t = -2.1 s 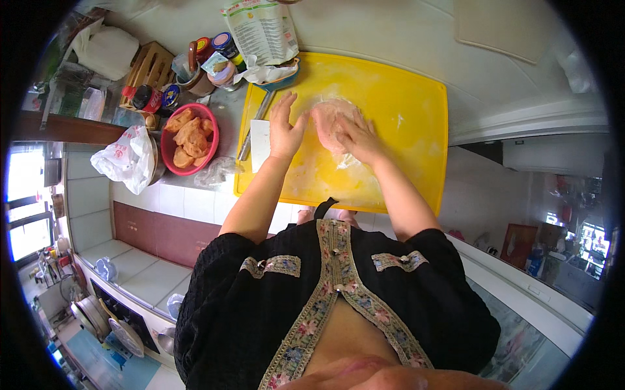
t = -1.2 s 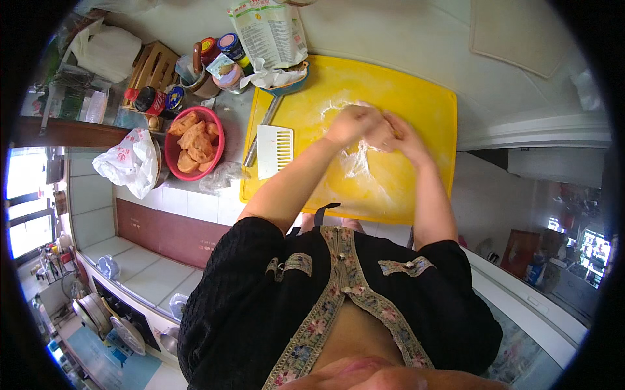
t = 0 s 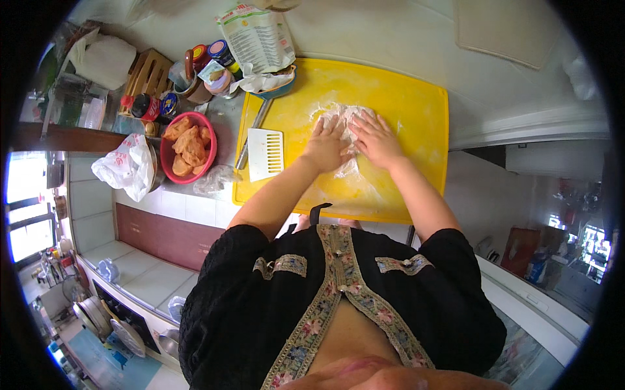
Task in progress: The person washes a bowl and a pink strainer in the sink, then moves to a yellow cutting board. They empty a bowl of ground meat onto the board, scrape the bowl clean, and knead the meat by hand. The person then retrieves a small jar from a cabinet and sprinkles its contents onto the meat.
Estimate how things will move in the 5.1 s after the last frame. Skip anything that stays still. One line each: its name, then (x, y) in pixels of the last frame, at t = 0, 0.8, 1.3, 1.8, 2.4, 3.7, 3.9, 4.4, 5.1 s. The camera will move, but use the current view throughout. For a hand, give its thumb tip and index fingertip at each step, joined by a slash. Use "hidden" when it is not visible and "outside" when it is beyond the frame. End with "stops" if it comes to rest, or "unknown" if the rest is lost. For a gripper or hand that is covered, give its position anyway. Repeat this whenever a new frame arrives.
pink lump of floured meat dough: (350, 129) (336, 124) (336, 126) (328, 128) (363, 140) (366, 140) (358, 137) (356, 135) (359, 128)
left hand: (354, 156)/(348, 139) (348, 167)/(348, 142) (327, 127)/(317, 115) (320, 141)/(314, 123) (375, 147)/(373, 143) (352, 135)/(351, 134) (349, 142)/(347, 127) (332, 138)/(333, 119) (354, 157)/(357, 135)
right hand: (355, 141)/(352, 124) (366, 134)/(372, 124) (334, 114)/(336, 100) (344, 137)/(345, 123) (382, 127)/(387, 116) (378, 147)/(389, 124) (365, 152)/(372, 127) (380, 138)/(390, 115) (361, 152)/(369, 129)

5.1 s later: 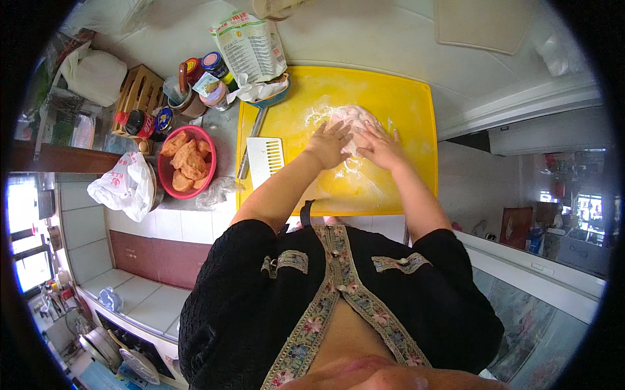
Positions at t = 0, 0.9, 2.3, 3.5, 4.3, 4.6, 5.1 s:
left hand: (350, 156)/(350, 136) (344, 158)/(338, 153) (138, 291)/(136, 284) (61, 243)/(60, 241) (37, 172)/(36, 167) (34, 162)/(31, 154) (31, 154)/(25, 149)
right hand: (356, 151)/(360, 129) (361, 132)/(357, 121) (102, 235)/(106, 234) (37, 189)/(39, 178) (36, 167)/(33, 153) (36, 166)/(33, 156) (38, 162)/(35, 154)

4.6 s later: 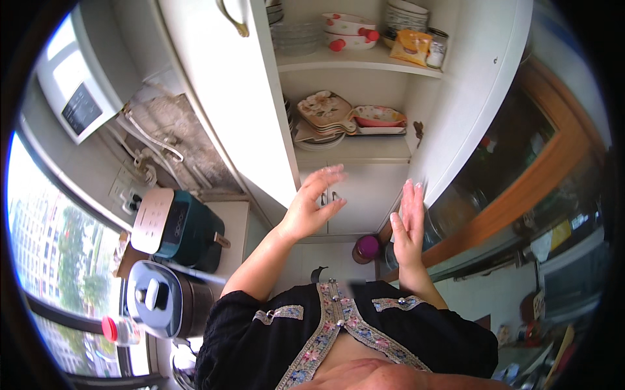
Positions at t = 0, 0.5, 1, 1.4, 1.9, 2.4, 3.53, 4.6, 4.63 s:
small glass jar of white powder: (436, 50) (436, 50) (434, 50) (437, 44) (406, 38) (426, 271) (535, 316) (562, 252) (563, 249)
black jar lid with red label: (438, 33) (438, 33) (438, 33) (441, 26) (393, 4) (451, 275) (553, 283) (560, 242) (560, 241)
white cabinet door with brass handle: (234, 88) (222, 69) (215, 40) (215, 40) (215, 40) (215, 40) hidden hidden hidden
left hand: (341, 204)/(344, 177) (339, 174)/(322, 140) (442, 37)/(421, 21) (450, 35)/(431, 21) (412, 7)/outside (432, 296)/(471, 266) (556, 287)/(554, 286) (562, 240)/(558, 243) (562, 240)/(558, 242)
right hand: (392, 217)/(420, 185) (389, 212)/(417, 186) (365, 218)/(380, 180) (368, 227)/(386, 185) (370, 217)/(396, 179) (401, 299)/(451, 242) (536, 312)/(547, 314) (563, 254)/(568, 249) (563, 252)/(568, 246)

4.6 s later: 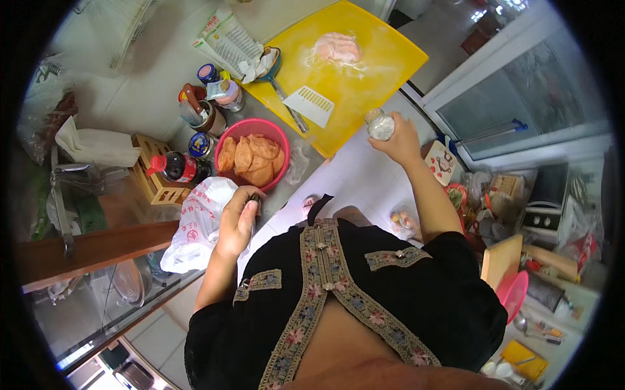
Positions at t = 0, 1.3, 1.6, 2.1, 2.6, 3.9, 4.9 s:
small glass jar of white powder: (380, 125) (365, 84) (371, 84) (364, 88) (359, 83) (365, 83) (246, 263)
black jar lid with red label: (255, 203) (353, 117) (367, 99) (349, 108) (334, 135) (318, 132) (241, 283)
left hand: (254, 204)/(259, 200) (359, 120)/(353, 95) (367, 105)/(365, 86) (351, 113)/(347, 90) (338, 132)/(329, 119) (330, 128)/(315, 120) (267, 273)/(221, 275)
right hand: (370, 142)/(386, 118) (368, 93)/(364, 71) (372, 93)/(368, 70) (373, 97)/(365, 76) (369, 92)/(360, 72) (370, 94)/(364, 72) (270, 272)/(230, 258)

